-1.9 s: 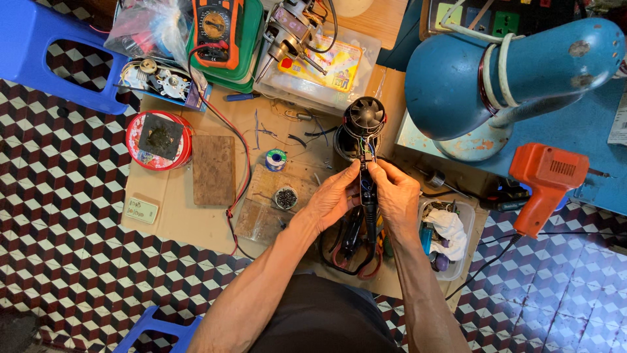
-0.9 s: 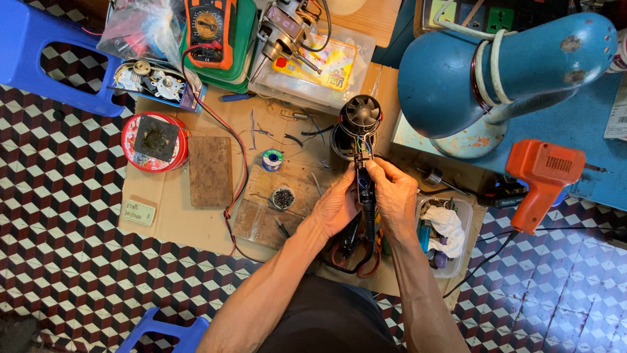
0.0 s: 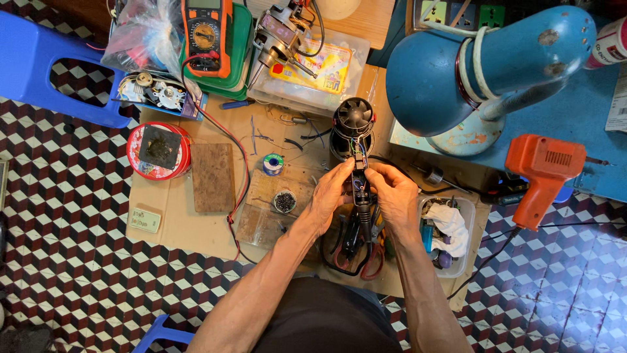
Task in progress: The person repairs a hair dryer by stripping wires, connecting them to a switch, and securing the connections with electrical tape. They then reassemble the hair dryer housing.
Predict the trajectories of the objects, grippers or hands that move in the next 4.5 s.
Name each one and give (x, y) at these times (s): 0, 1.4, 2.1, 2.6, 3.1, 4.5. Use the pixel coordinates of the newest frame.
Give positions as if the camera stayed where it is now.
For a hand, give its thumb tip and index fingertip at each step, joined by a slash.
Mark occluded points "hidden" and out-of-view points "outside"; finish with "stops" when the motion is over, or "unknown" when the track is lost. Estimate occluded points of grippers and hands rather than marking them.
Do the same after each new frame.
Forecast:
opened black hair dryer: (358, 163) (357, 165) (360, 161) (367, 159) (377, 163) (361, 177)
left hand: (348, 162)/(362, 164) (347, 163)/(362, 169) (360, 166)/(365, 169) (371, 168)/(374, 173) (384, 172)/(380, 173) (367, 194)/(367, 187)
right hand: (370, 171)/(367, 167) (368, 171)/(368, 167) (365, 177)/(373, 176) (376, 176)/(383, 179) (387, 183)/(397, 186) (372, 177)/(369, 169)

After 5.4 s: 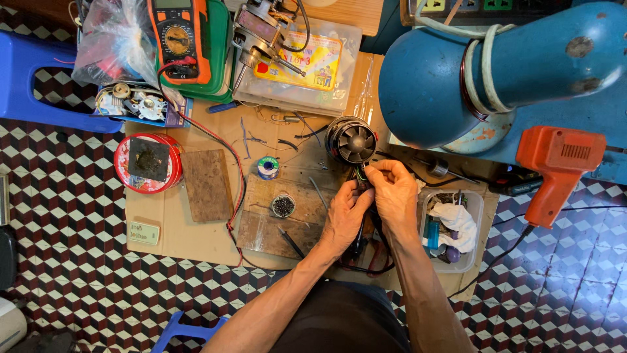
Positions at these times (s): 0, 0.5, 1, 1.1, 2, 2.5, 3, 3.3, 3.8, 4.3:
left hand: (371, 192)/(369, 183) (370, 187)/(370, 178) (369, 184)/(369, 176) (368, 183)/(367, 174) (375, 182)/(372, 176) (376, 178)/(374, 173) (373, 179)/(373, 174) (373, 186)/(369, 171) (363, 183)/(359, 170) (366, 177)/(361, 165)
right hand: (369, 168)/(371, 166) (372, 164)/(371, 161) (384, 174)/(381, 166) (390, 183)/(389, 176) (380, 193)/(390, 194) (384, 191)/(389, 193) (380, 196)/(386, 193) (376, 201)/(383, 190) (368, 210)/(376, 189) (377, 206)/(384, 188)

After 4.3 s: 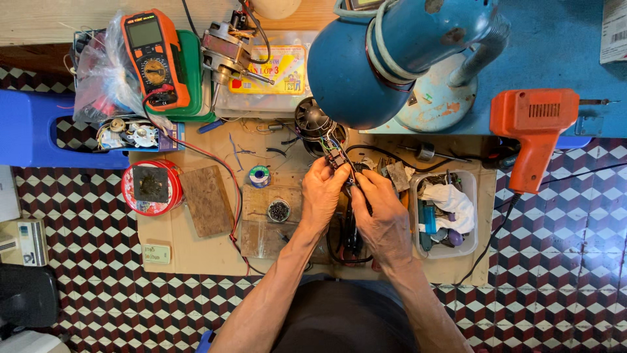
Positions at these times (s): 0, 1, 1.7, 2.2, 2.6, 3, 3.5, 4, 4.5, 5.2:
opened black hair dryer: (334, 158) (338, 167) (340, 171) (341, 174) (343, 173) (340, 174) (327, 164) (329, 168) (329, 164) (349, 165)
left hand: (345, 166)/(342, 156) (350, 179)/(344, 165) (354, 185)/(346, 171) (354, 186)/(346, 173) (357, 186)/(347, 171) (351, 185)/(342, 172) (334, 178)/(332, 166) (335, 182)/(334, 169) (335, 179)/(333, 165) (360, 172)/(351, 155)
right hand: (356, 192)/(360, 173) (376, 191)/(375, 178) (369, 190)/(368, 178) (364, 191)/(364, 179) (354, 195)/(356, 199) (486, 233)/(473, 233) (405, 268)/(410, 258) (382, 253)/(390, 241) (375, 239)/(373, 224) (398, 252)/(392, 252)

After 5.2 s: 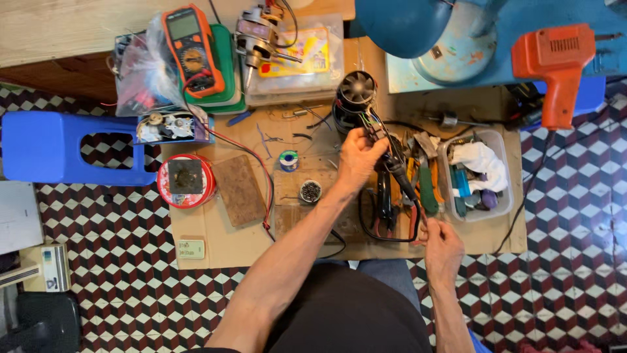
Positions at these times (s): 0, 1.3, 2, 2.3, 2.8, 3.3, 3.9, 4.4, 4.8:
opened black hair dryer: (376, 131) (392, 120) (380, 134) (372, 132) (369, 138) (370, 140) stops
small metal tool with wire loop: (298, 113) (291, 106) (441, 158) (415, 150) (402, 156) (394, 159) (400, 157) (404, 158) (404, 165)
left hand: (388, 134)/(376, 123) (410, 133)/(389, 123) (394, 142)/(382, 134) (387, 140)/(376, 132) (385, 146)/(374, 136) (384, 151)/(374, 142) stops
right hand: (431, 219)/(424, 222) (282, 114)/(282, 106) (423, 149)/(427, 136) (400, 131)/(402, 120) (388, 138)/(391, 124) (383, 139)/(385, 125) (388, 136)/(384, 123) (390, 137)/(387, 125) (390, 147)/(391, 134)

